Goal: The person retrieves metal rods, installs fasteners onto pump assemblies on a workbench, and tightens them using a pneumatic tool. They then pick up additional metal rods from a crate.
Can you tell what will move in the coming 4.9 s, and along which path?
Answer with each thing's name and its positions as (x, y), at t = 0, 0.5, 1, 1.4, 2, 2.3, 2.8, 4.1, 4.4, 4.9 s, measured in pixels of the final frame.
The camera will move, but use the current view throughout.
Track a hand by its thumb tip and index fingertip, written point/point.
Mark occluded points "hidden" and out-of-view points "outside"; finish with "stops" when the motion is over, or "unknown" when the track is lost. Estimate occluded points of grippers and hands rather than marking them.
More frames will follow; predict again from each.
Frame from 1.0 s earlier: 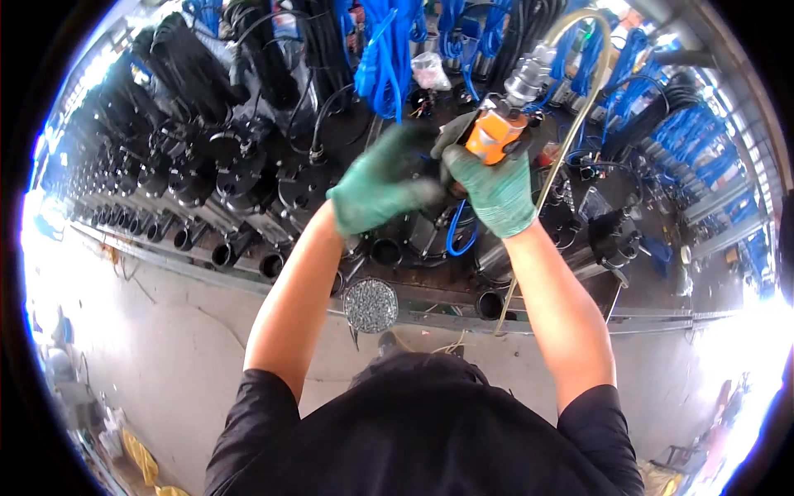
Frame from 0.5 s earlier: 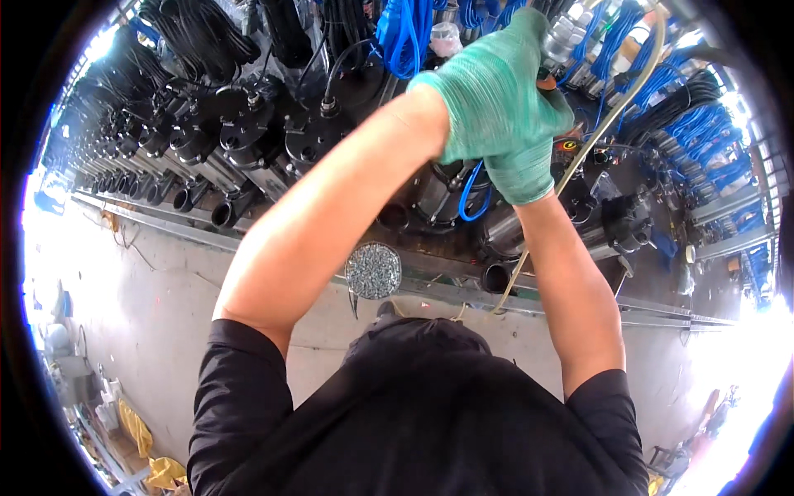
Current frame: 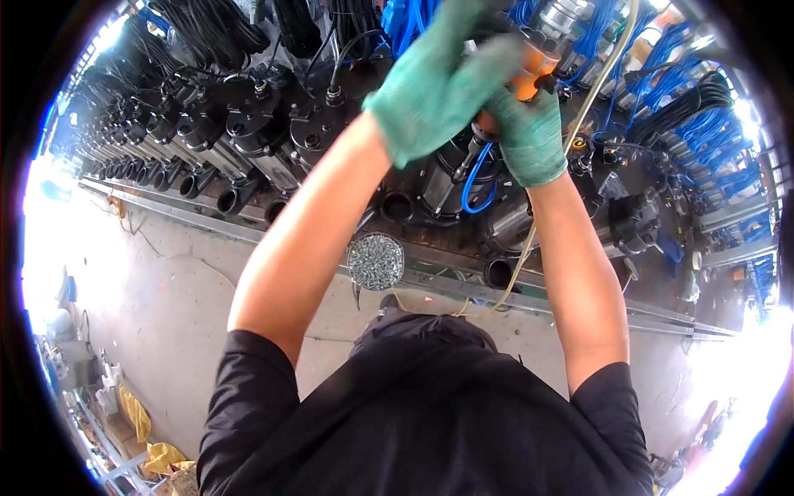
orange pneumatic tool: (527, 72) (513, 77) (563, 56) (586, 94) (573, 85) (574, 88) (565, 76) (616, 269) (597, 261) hidden
left hand: (523, 97)/(531, 49) (467, 169)/(467, 147) (487, 152)/(479, 130) (521, 141)/(521, 126) (522, 152)/(525, 130) (524, 154)/(521, 138) (512, 155)/(520, 135) (585, 312)/(587, 306) (587, 306)/(586, 282) (457, 262)/(454, 251)
right hand: (475, 92)/(479, 75) (470, 96)/(466, 83) (522, 69)/(503, 56) (553, 90)/(550, 91) (539, 90)/(537, 85) (534, 93)/(532, 88) (532, 87)/(528, 78) (611, 265)/(610, 267) (590, 256)/(589, 259) (611, 270)/(612, 265)

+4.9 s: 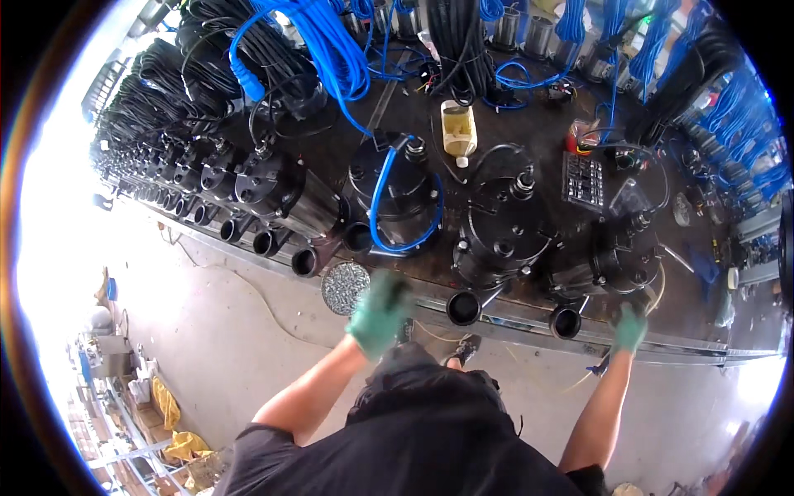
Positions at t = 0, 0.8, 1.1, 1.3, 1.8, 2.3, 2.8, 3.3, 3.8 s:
thin metal rod tool: hidden hidden hidden (449, 157) (526, 278) (389, 383) (406, 398) (385, 415) (420, 388)
left hand: (409, 297)/(408, 284) (396, 213)/(386, 210) (383, 182)/(372, 172) (366, 139)/(355, 123) (306, 278)/(325, 294) (387, 386)/(396, 379) (403, 392)/(406, 390) (379, 417)/(386, 414) (419, 391)/(423, 391)
right hand: (626, 304)/(629, 298) (477, 193)/(479, 191) (461, 188)/(466, 171) (464, 126)/(464, 115) (668, 330)/(658, 298) (432, 397)/(432, 396) (425, 421)/(423, 422) (402, 447)/(402, 436) (515, 329)/(513, 323)

